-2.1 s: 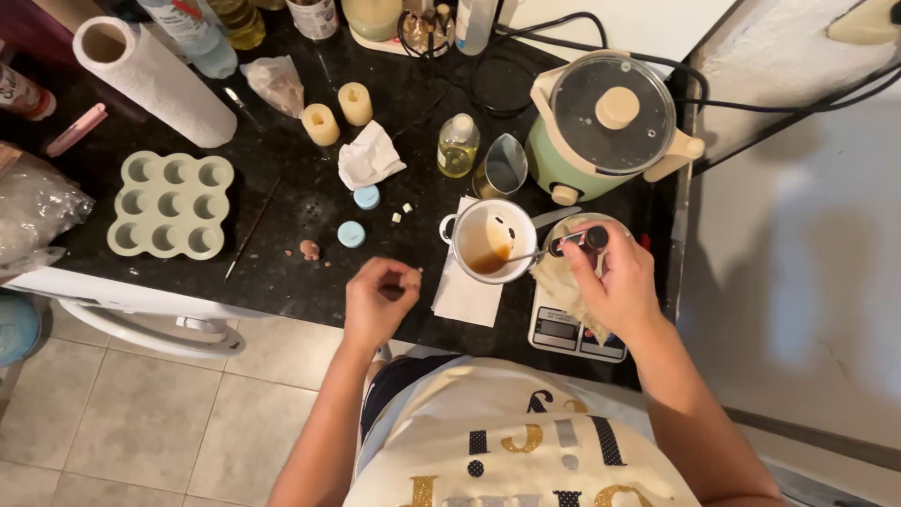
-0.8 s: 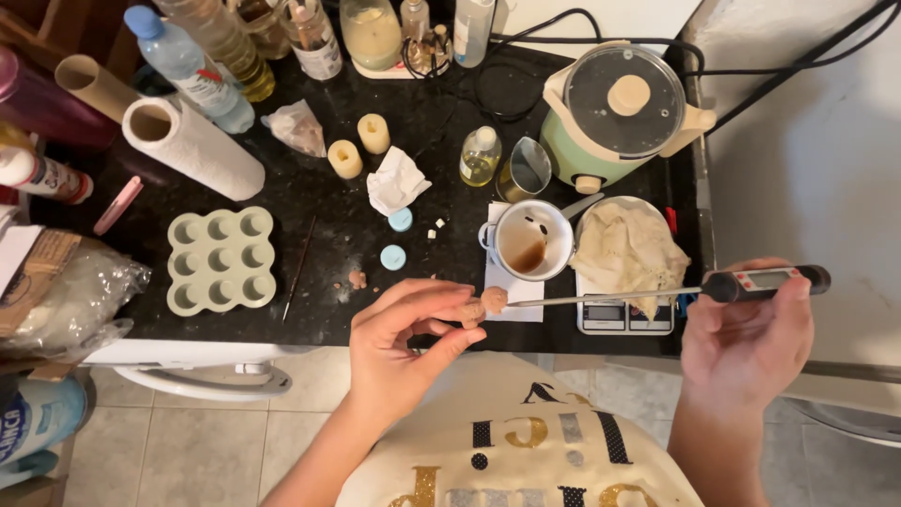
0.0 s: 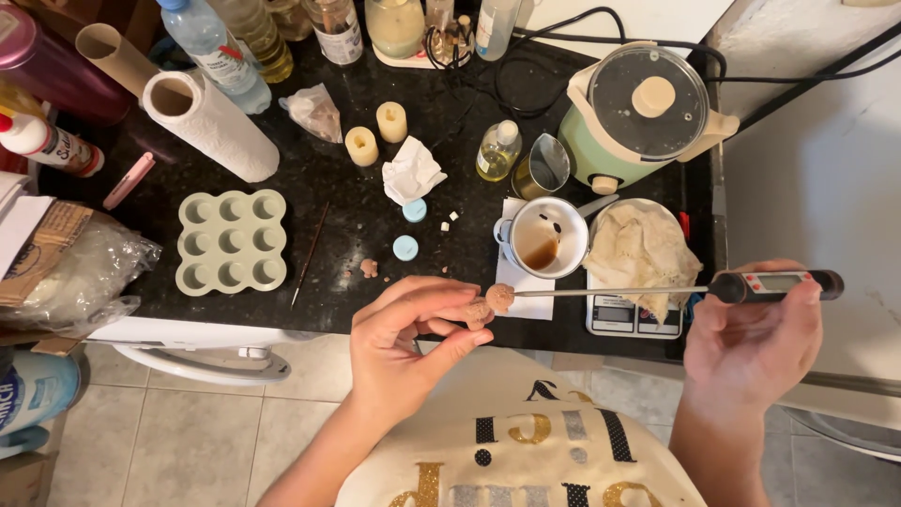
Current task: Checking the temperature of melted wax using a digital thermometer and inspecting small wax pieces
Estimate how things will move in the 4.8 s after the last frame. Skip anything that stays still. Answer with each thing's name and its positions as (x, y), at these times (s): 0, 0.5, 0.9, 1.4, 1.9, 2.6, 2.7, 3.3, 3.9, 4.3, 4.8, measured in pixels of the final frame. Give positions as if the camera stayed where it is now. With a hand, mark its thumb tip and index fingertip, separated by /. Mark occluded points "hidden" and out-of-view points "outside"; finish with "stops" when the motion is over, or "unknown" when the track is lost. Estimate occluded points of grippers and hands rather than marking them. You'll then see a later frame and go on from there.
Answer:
digital probe thermometer: (728, 287) (562, 330) (492, 306) (439, 245) stops
small brown wax bear figurine: (489, 306) (379, 288) (352, 299) (332, 304) (331, 299) (334, 330) (329, 332) (324, 362) (320, 354) (314, 357) (315, 380)
left hand: (486, 337)/(470, 299) (386, 319)/(360, 284) (355, 326)/(335, 288) (335, 331)/(316, 291) (329, 323)/(315, 288) (330, 359)/(311, 318) (325, 360)/(305, 319) (323, 390)/(307, 350) (324, 389)/(304, 346) (311, 394)/(302, 342) (300, 408)/(314, 357)
right hand: (817, 288)/(757, 272) (566, 346)/(588, 331) (506, 309)/(525, 317) (441, 273)/(452, 271) (446, 277)/(451, 278) (416, 350)/(417, 346) (425, 344)/(415, 336) (362, 356)/(358, 353) (363, 344)/(347, 331) (356, 342)/(335, 328) (342, 381)/(314, 367)

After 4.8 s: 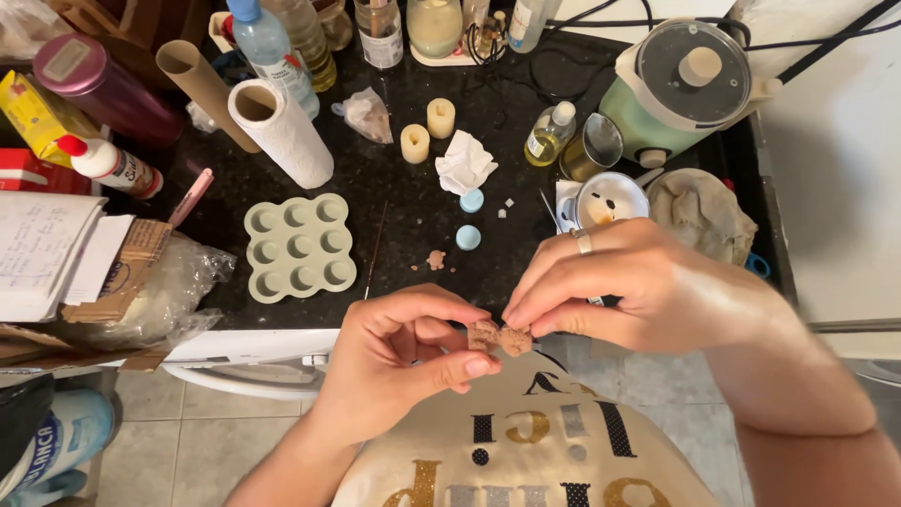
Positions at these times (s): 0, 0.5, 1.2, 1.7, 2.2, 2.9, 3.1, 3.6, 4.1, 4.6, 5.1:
digital probe thermometer: (552, 214) (552, 214) (552, 214) (552, 214) (552, 214) (552, 214) (552, 214) (576, 287) (773, 272) (657, 190) outside
small brown wax bear figurine: (500, 338) (501, 333) (495, 313) (493, 317) (492, 315) (521, 331) (513, 296) (468, 258) (526, 260) (606, 245) (666, 240)
left hand: (482, 370)/(484, 320) (482, 361)/(482, 316) (495, 346)/(476, 291) (495, 350)/(474, 295) (492, 350)/(471, 292) (523, 369)/(504, 329) (509, 344)/(496, 290) (453, 277)/(450, 246) (531, 289)/(518, 257) (603, 270)/(601, 254) (646, 267)/(650, 240)
right hand: (532, 334)/(510, 321) (539, 337)/(504, 295) (517, 334)/(522, 290) (512, 332)/(517, 301) (513, 329)/(525, 272) (544, 323)/(535, 303) (555, 301)/(555, 263) (576, 302)/(589, 290) (781, 283)/(792, 261) (673, 180)/(682, 174) outside

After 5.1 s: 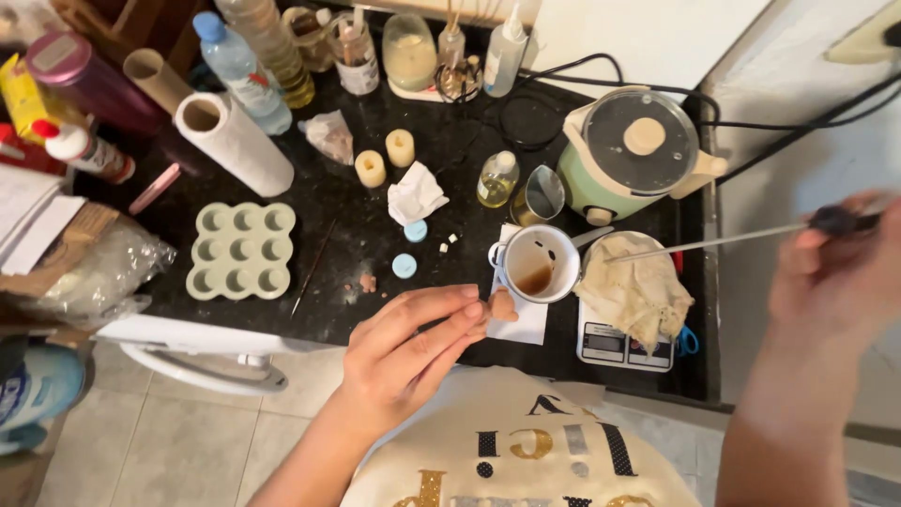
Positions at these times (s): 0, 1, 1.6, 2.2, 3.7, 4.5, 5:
digital probe thermometer: (828, 221) (799, 185) (817, 181) (789, 191) (660, 267) (759, 297) (746, 293)
small brown wax bear figurine: (497, 308) (477, 306) (478, 310) (483, 313) (485, 301) (497, 329) (493, 329)
left hand: (479, 331)/(476, 306) (454, 328)/(457, 298) (456, 339)/(453, 311) (463, 333)/(466, 329) (475, 318)/(469, 290) (489, 356)/(482, 329) (488, 358)/(477, 326)
right hand: (895, 205)/(855, 206) (896, 147)/(881, 91) outside/(871, 128) outside/(834, 142) (685, 249)/(679, 267) (854, 293)/(819, 272) (837, 286)/(795, 281)

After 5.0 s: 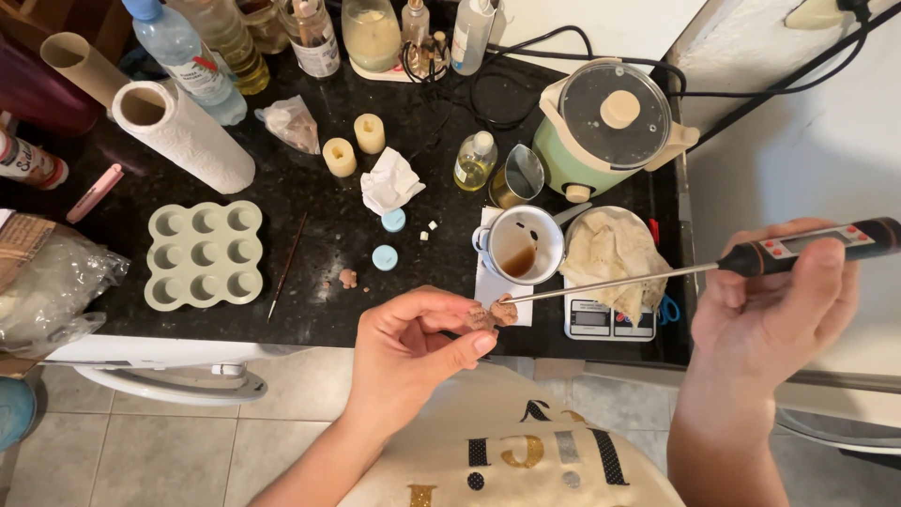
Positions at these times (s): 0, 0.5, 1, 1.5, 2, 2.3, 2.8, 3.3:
digital probe thermometer: (743, 259) (761, 276) (604, 230) (660, 241) (815, 268) (766, 253) (779, 278) (707, 228)
small brown wax bear figurine: (493, 315) (491, 314) (479, 308) (479, 300) (496, 317) (489, 315) (485, 313) (476, 309)
left hand: (489, 345)/(476, 314) (486, 349)/(474, 315) (470, 340)/(461, 299) (468, 333)/(459, 294) (481, 346)/(478, 308) (479, 349)/(471, 307) (477, 349)/(466, 309) (476, 347)/(458, 307)
right hand: (832, 245)/(786, 243) (858, 270)/(817, 268) (611, 224)/(621, 229) (672, 232)/(675, 240) outside (874, 240)/(838, 231) (883, 271)/(845, 261) (739, 219)/(774, 213)

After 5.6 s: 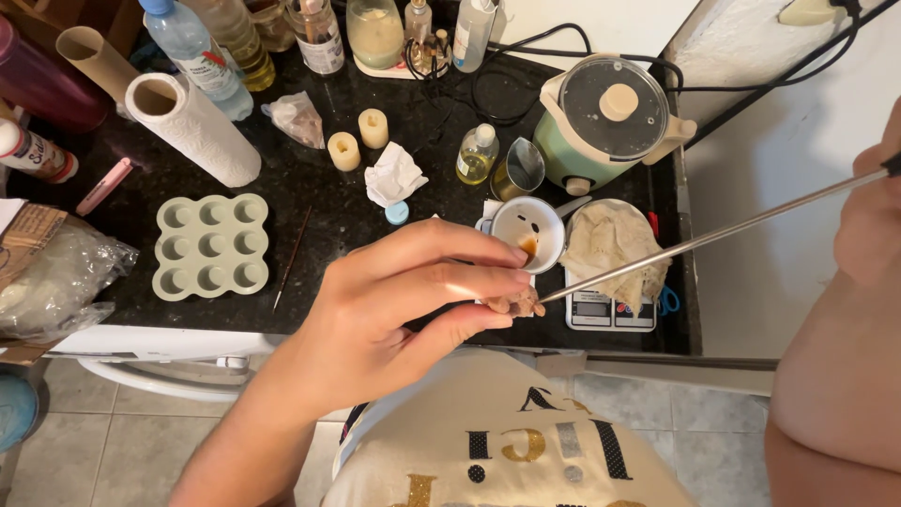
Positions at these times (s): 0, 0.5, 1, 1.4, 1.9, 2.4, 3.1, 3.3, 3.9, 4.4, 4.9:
digital probe thermometer: (802, 201) (747, 199) (711, 197) (593, 222) (735, 238) (828, 256) (892, 237) (895, 244) (887, 235) (876, 242) (604, 227)
small brown wax bear figurine: (515, 300) (500, 297) (472, 265) (492, 268) (507, 287) (530, 312) (529, 325) (530, 326) (527, 335) (519, 333) (507, 301)
left hand: (501, 308)/(522, 285) (466, 321)/(472, 295) (443, 272)/(462, 232) (465, 274)/(479, 246) (484, 290)/(509, 263) (504, 310)/(528, 283) (501, 326)/(528, 299) (503, 326)/(531, 299) (499, 332)/(529, 304) (491, 330)/(526, 303) (485, 309)/(500, 279)

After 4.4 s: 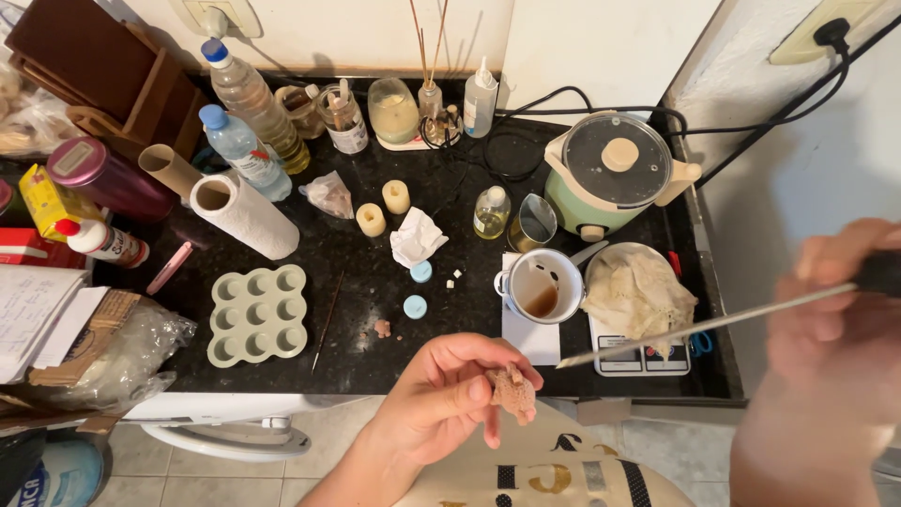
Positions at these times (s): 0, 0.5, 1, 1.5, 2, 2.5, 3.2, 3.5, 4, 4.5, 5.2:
digital probe thermometer: (852, 284) (610, 272) (717, 275) (807, 337) (792, 338) (750, 297) (609, 259) (797, 272) (850, 414) (842, 406) (855, 369)
small brown wax bear figurine: (511, 390) (501, 358) (496, 374) (503, 405) (498, 404) (495, 410) (499, 345) (505, 361) (522, 384) (522, 384) (502, 380)
left hand: (483, 389)/(518, 359) (479, 368)/(493, 337) (473, 372)/(500, 348) (480, 394)/(515, 376) (474, 395)/(511, 377) (477, 406)/(507, 385) (490, 365)/(487, 339) (487, 390)/(492, 377) (498, 425)/(511, 418) (503, 416)/(509, 420) (489, 403)/(484, 398)
right hand: outside/(881, 249) (601, 272)/(609, 267) (721, 260)/(723, 273) (871, 323)/(827, 314) (856, 323)/(808, 317) (798, 281)/(763, 281) (608, 253)/(614, 256) (815, 258)/(806, 273) outside/(872, 391) (894, 405)/(860, 378) outside/(880, 359)

